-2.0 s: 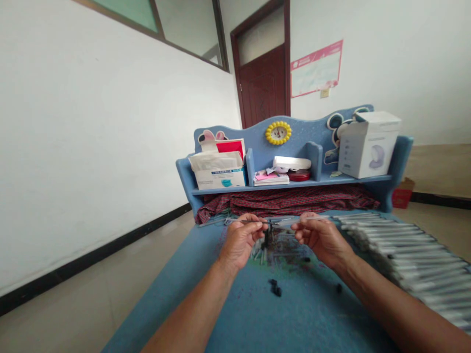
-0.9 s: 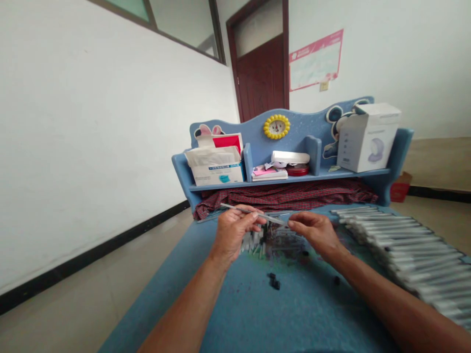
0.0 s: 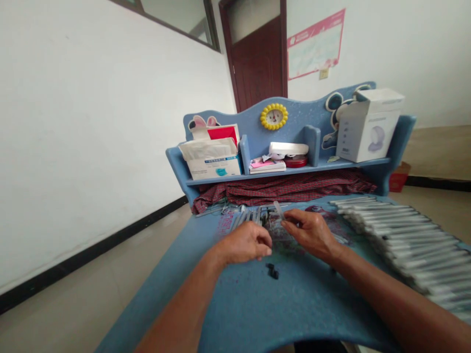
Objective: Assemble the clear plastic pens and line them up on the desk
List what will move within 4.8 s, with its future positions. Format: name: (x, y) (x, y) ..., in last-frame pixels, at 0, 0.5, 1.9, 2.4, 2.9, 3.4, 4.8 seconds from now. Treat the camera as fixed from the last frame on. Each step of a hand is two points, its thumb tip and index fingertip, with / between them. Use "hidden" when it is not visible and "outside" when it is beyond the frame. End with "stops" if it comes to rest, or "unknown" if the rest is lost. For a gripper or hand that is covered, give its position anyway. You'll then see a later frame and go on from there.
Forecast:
clear plastic pen: (284, 219) (284, 220) (271, 232) stops
small black pen tip: (270, 267) (272, 257) (258, 227) (259, 229) (260, 230) (260, 228) hidden
left hand: (271, 254)/(274, 255) (268, 262)/(271, 264) (261, 232)/(260, 231) (260, 235)/(259, 232) (261, 233)/(261, 231) (262, 233)/(260, 229) (262, 227)/(260, 226)
right hand: (284, 222)/(280, 222) (285, 224)/(281, 224) (283, 236)/(285, 240) (282, 237)/(284, 241) (283, 237)/(285, 241) (282, 239)/(285, 244) (281, 237)/(281, 245)

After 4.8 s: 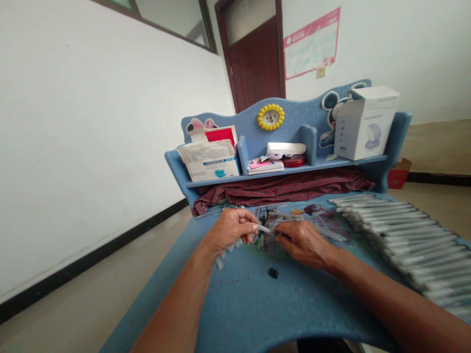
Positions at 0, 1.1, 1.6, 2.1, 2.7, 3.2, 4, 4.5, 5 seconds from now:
left hand: (260, 227)/(258, 226) (263, 225)/(259, 228) (262, 224)/(258, 230) (263, 225)/(258, 231) (263, 225)/(255, 237) (262, 231)/(258, 232) (263, 228)/(259, 232) (260, 219)/(255, 231) (258, 224)/(253, 231)

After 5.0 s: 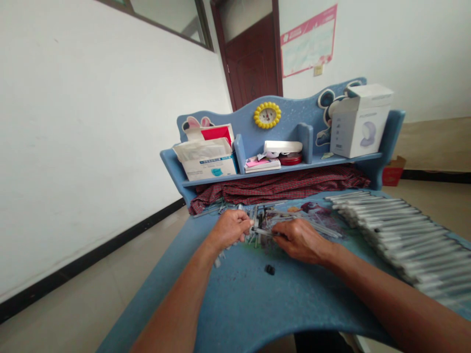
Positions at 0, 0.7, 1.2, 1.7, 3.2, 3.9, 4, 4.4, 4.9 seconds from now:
clear plastic pen: (267, 233) (267, 233) (269, 232) (270, 229) (271, 234) (269, 235) (269, 235) (269, 236) (277, 216)
left hand: (255, 222)/(250, 230) (253, 225)/(248, 231) (257, 237)/(252, 240) (242, 242)/(241, 243) (230, 242)/(231, 243) (250, 237)/(249, 236) (250, 237)/(250, 236) (250, 237)/(250, 236) (251, 232)/(250, 231)
right hand: (277, 238)/(281, 244) (278, 238)/(281, 243) (278, 236)/(281, 241) (281, 234)/(282, 240) (281, 238)/(284, 244) (278, 240)/(282, 245) (278, 240)/(282, 244) (278, 240)/(283, 246) (280, 221)/(278, 224)

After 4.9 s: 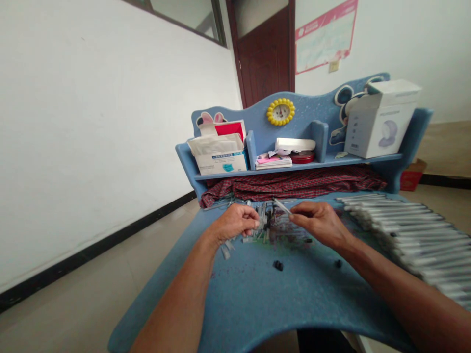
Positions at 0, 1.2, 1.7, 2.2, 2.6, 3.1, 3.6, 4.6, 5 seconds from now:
clear plastic pen: (288, 212) (294, 209) (295, 210) (294, 211) (293, 210) (292, 211) (303, 204) (376, 231) (452, 257)
left hand: (261, 226)/(260, 225) (272, 227)/(271, 225) (272, 221)/(271, 221) (276, 218)/(272, 221) (276, 215)/(269, 219) (275, 215)/(269, 219) (277, 210)/(274, 217) (284, 216)/(277, 226) (287, 220)/(281, 228)
right hand: (290, 217)/(288, 220) (299, 210)/(300, 205) (298, 211)/(297, 207) (296, 206)/(297, 208) (295, 205)/(297, 207) (293, 207)/(296, 208) (281, 212)/(284, 229) (392, 229)/(384, 231) (452, 256)/(438, 257)

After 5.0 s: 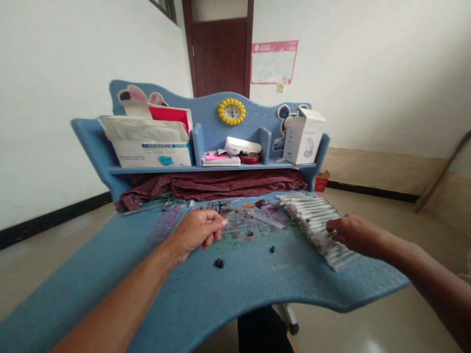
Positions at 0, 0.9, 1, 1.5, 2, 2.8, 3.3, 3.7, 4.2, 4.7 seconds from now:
clear plastic pen barrel: (265, 219) (265, 219) (265, 219) (265, 219) (265, 219) (243, 214) (245, 215) (244, 214) (234, 213) (237, 211)
thin pen refill: hidden hidden hidden hidden hidden hidden hidden hidden (209, 234) (211, 224)
left hand: (230, 222)/(223, 231) (219, 217)/(213, 225) (220, 218)/(213, 226) (205, 216)/(200, 223) (192, 229)/(187, 235) (190, 232)/(187, 237) (189, 234)/(187, 239) (200, 237)/(199, 242) (195, 245)/(199, 245) (189, 241)/(193, 247)
right hand: (337, 235)/(331, 237) (305, 229)/(301, 230) (313, 224)/(310, 225) (247, 255)/(249, 259) (222, 235)/(221, 239) (253, 217)/(254, 218) (257, 220)/(257, 222) (256, 219)/(255, 221) (246, 216)/(244, 218) (250, 212)/(247, 212)

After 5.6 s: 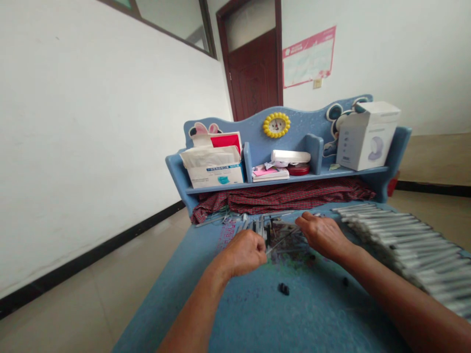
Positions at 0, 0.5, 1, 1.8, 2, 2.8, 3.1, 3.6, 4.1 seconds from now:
clear plastic pen barrel: (300, 227) (286, 240) (293, 230) (293, 229) (289, 233) (286, 235) stops
small black pen tip: (286, 290) (286, 290) (286, 290) (276, 247) (274, 238) (276, 238) stops
left hand: (258, 258)/(263, 265) (276, 242)/(272, 251) (293, 276)/(287, 275) (284, 266)/(283, 274) (274, 239)/(276, 242) (277, 238)/(279, 237) stops
right hand: (304, 225)/(302, 229) (290, 241)/(290, 246) (294, 230)/(295, 234) (295, 230)/(296, 233) (293, 234)/(294, 238) (291, 237)/(293, 243) stops

